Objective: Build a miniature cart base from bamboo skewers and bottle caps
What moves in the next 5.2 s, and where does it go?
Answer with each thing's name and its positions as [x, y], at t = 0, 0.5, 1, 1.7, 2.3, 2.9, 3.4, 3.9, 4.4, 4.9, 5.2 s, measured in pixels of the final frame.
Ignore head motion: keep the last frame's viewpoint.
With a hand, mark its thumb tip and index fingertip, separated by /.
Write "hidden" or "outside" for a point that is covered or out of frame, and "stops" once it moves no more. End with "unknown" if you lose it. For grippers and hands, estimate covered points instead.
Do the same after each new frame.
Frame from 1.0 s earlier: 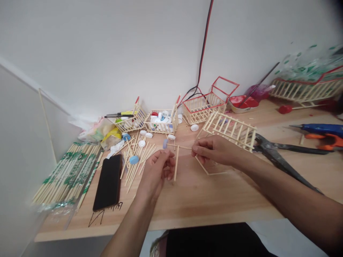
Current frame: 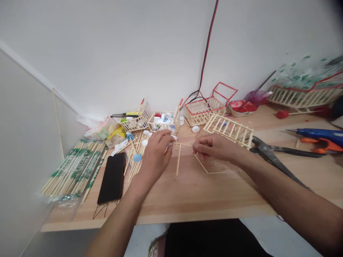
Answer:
skewer axle with blue cap wheels and bent strut: [182, 145] [180, 144] [177, 145] [169, 142] stops
left hand: [170, 145]/[175, 142] [172, 144]/[176, 143] [165, 146]/[169, 145] [157, 144]/[161, 145] [158, 146]/[160, 147] stops
right hand: [192, 148]/[195, 155] [189, 147]/[193, 155] [196, 131]/[188, 142] [173, 158]/[171, 157] [165, 160]/[167, 166] [165, 159]/[170, 169] [166, 159]/[171, 169] stops

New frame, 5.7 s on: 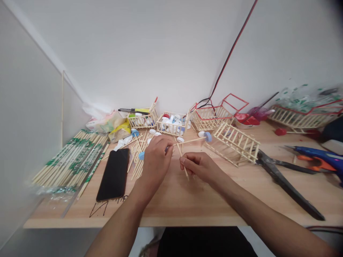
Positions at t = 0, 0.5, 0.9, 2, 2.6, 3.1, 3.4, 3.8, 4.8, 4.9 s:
skewer axle with blue cap wheels and bent strut: [182, 143] [181, 145] [182, 145] [180, 153] stops
left hand: [171, 146]/[174, 148] [169, 148]/[172, 151] [169, 150]/[172, 152] [167, 156]/[171, 157] [168, 156]/[170, 155] [167, 155]/[170, 152] [168, 156]/[170, 155] [167, 156]/[170, 156] stops
right hand: [179, 159]/[183, 171] [181, 158]/[183, 175] [183, 159]/[185, 176] [186, 154]/[182, 175] [186, 155]/[184, 176] [187, 156]/[187, 178] [187, 170]/[191, 183] [189, 183]/[190, 188] [191, 162]/[187, 160] [189, 161]/[184, 153]

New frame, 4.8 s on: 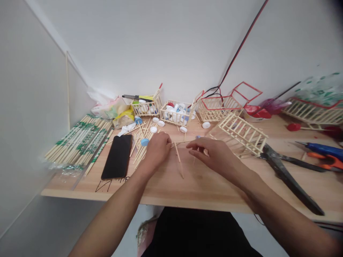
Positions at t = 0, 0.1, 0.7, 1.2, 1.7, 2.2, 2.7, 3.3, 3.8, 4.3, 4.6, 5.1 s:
left hand: [167, 144]/[170, 146] [167, 143]/[170, 146] [168, 143]/[170, 146] [167, 143]/[170, 146] [168, 143]/[170, 146] [169, 141]/[173, 134] [164, 126]/[166, 125] [163, 124]/[164, 125] [160, 122]/[160, 123] [165, 136]/[166, 133] [168, 169]/[170, 166] [169, 182]/[171, 179]
right hand: [192, 151]/[188, 148] [189, 150]/[185, 141] [181, 152]/[175, 149] [178, 152]/[174, 150] [183, 152]/[175, 148] [206, 134]/[201, 136] [203, 146]/[199, 151] [197, 160]/[200, 163] [203, 148]/[202, 153] [214, 144]/[213, 146] [214, 151]/[207, 149] [223, 169]/[226, 173]

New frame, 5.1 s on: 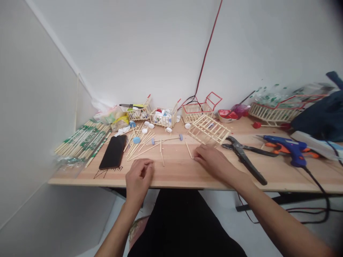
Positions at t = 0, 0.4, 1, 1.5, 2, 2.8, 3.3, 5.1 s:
L-shaped bamboo skewer piece: [191, 156] [196, 159] [188, 158] [198, 156] [197, 156] [195, 156] [193, 155] [183, 164]
left hand: [151, 165]/[154, 164] [160, 167]/[162, 165] [189, 161]/[190, 164] [168, 162]/[171, 173] [140, 157]/[142, 157] [136, 158]/[139, 159] [161, 160]/[162, 153] [187, 164]/[182, 166]

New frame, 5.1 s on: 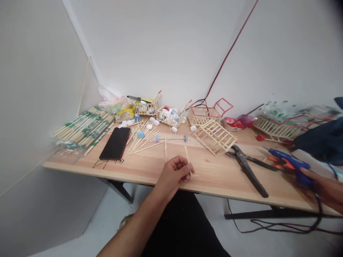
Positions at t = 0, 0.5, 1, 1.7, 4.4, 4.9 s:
L-shaped bamboo skewer piece: [189, 165] [190, 165] [187, 171] [185, 179] [146, 133] [146, 134]
blue hot glue gun: hidden [331, 160] [301, 152] [221, 164] [195, 145] [195, 145]
left hand: [195, 166]/[188, 167] [196, 167]/[189, 167] [189, 164]/[186, 170] [188, 165]/[191, 169] [153, 124]/[153, 127] [153, 124]/[152, 128]

